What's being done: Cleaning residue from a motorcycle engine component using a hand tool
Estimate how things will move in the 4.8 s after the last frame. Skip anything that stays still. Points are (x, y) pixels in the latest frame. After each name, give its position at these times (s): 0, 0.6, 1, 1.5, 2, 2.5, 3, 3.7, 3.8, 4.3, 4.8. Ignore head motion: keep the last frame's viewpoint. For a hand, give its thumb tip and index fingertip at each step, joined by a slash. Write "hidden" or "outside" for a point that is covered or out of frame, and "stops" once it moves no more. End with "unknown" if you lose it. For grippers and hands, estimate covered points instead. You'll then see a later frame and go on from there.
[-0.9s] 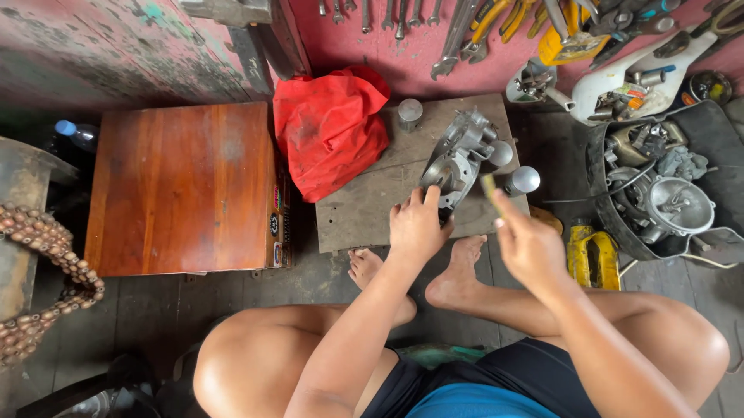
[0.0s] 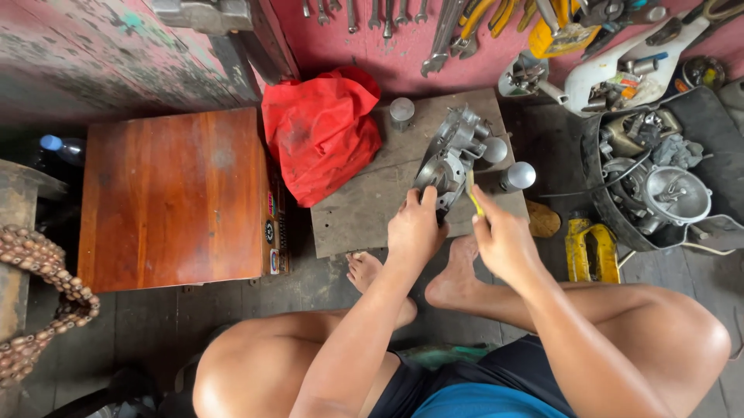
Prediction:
silver metal engine casing: (452, 158) (452, 159) (445, 168) (450, 166) (454, 167) (460, 168) (462, 164) (462, 171) stops
yellow-handled wire brush: (478, 206) (472, 216) (472, 223) (485, 202) (484, 225) (497, 220) (498, 225) (493, 238) (496, 229) (494, 225) (492, 222)
left hand: (443, 227)/(430, 200) (443, 224)/(433, 202) (457, 232)/(435, 212) (467, 235)/(453, 204) (470, 236)/(457, 199) (471, 242)/(463, 201) (476, 240)/(466, 202) (478, 242)/(466, 203) (478, 243)/(466, 203) (473, 242)/(465, 203) (471, 240)/(463, 204)
right hand: (478, 219)/(470, 187) (471, 222)/(467, 196) (469, 232)/(466, 202) (482, 211)/(478, 184) (480, 234)/(477, 206) (488, 228)/(489, 199) (494, 238)/(494, 209) (488, 244)/(487, 214) (488, 236)/(488, 206) stops

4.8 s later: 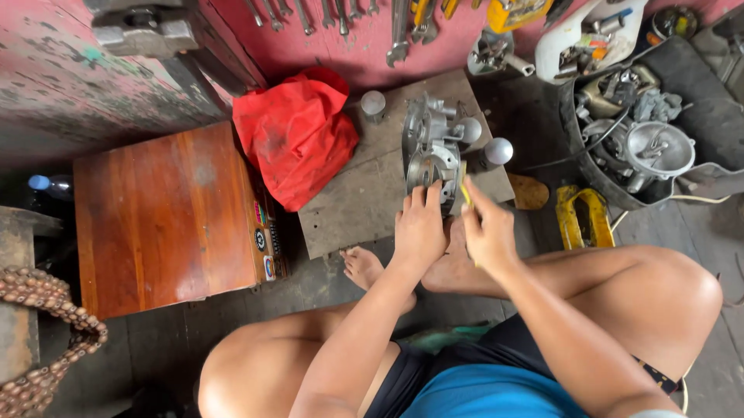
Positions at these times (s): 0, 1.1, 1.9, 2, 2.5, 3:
yellow-handled wire brush: (467, 199) (462, 204) (475, 215) (476, 208) (459, 201) (467, 212)
left hand: (450, 220)/(437, 185) (440, 225)/(424, 194) (445, 223)/(429, 191) (448, 225)/(432, 190) (444, 224)/(427, 193) (440, 219)/(426, 185)
right hand: (465, 212)/(462, 183) (472, 216)/(448, 199) (483, 225)/(464, 208) (480, 219)/(462, 201) (467, 215)/(454, 195) (472, 226)/(458, 208)

